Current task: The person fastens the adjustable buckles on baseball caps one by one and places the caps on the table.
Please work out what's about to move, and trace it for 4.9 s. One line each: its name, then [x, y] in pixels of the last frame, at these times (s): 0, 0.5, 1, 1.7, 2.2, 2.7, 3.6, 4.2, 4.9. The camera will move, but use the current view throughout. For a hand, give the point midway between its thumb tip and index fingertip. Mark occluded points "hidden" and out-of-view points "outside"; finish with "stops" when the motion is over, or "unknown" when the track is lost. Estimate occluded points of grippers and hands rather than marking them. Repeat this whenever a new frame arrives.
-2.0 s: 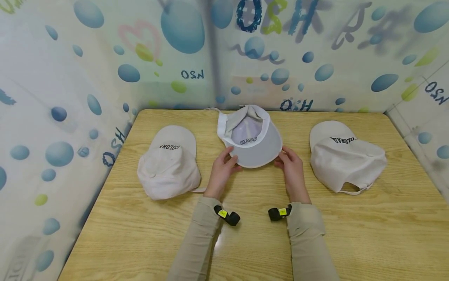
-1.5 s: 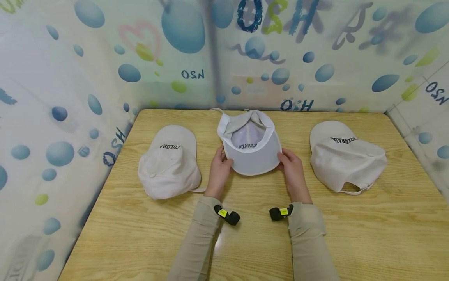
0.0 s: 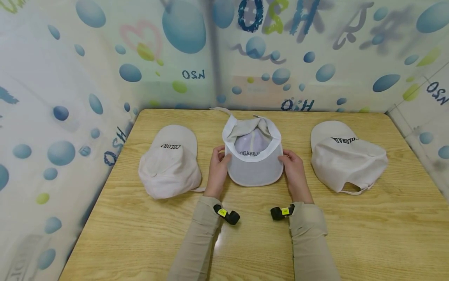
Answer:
white baseball cap: [253, 149] [253, 143] [253, 130] [252, 125] [257, 138] [258, 161] [258, 159] [259, 153] [257, 149]
left hand: [225, 150] [223, 146] [221, 144] [222, 145] [223, 145] [222, 147] [223, 153] [222, 146] [219, 140]

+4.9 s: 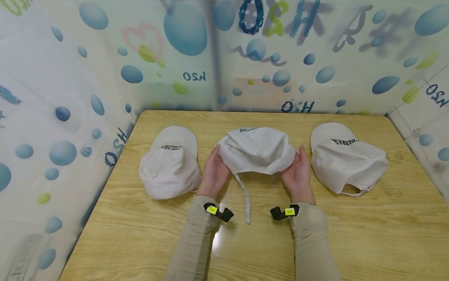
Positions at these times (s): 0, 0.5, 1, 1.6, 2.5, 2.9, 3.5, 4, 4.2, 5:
white baseball cap: [257, 150] [254, 147] [254, 148] [251, 147] [244, 138] [246, 135] [250, 138] [249, 134] [248, 131] [246, 130]
left hand: [220, 141] [220, 142] [218, 143] [215, 142] [212, 138] [228, 143] [264, 186] [261, 181] [257, 175] [245, 156]
right hand: [288, 144] [284, 145] [283, 145] [280, 143] [261, 159] [257, 159] [275, 158] [277, 152] stops

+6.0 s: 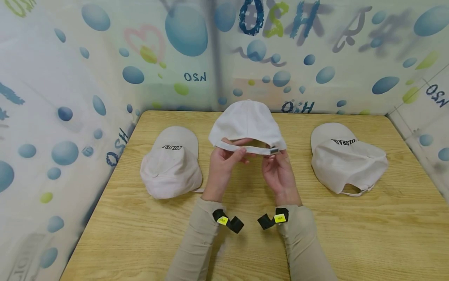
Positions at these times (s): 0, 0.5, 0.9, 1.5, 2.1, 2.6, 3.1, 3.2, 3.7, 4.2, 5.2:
left hand: [239, 148] [246, 148] [250, 148] [245, 146] [245, 146] [248, 147] [250, 149] [252, 149] [254, 151] [248, 151] [250, 151]
right hand: [273, 148] [275, 145] [274, 146] [269, 147] [266, 147] stops

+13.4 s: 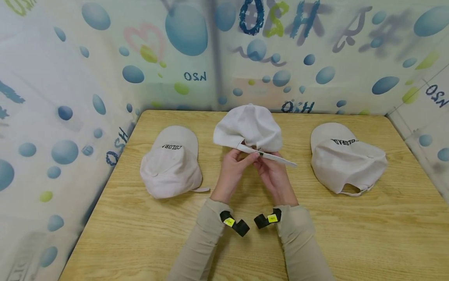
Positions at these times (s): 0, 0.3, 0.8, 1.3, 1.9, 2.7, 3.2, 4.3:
white baseball cap: [248, 128] [246, 128] [246, 128] [247, 129] [247, 132] [246, 132] [250, 143] hidden
left hand: [253, 150] [250, 149] [250, 148] [250, 149] [250, 152] [235, 148] [220, 141] unknown
right hand: [256, 150] [253, 153] [253, 153] [254, 153] [255, 155] [272, 146] [280, 146] unknown

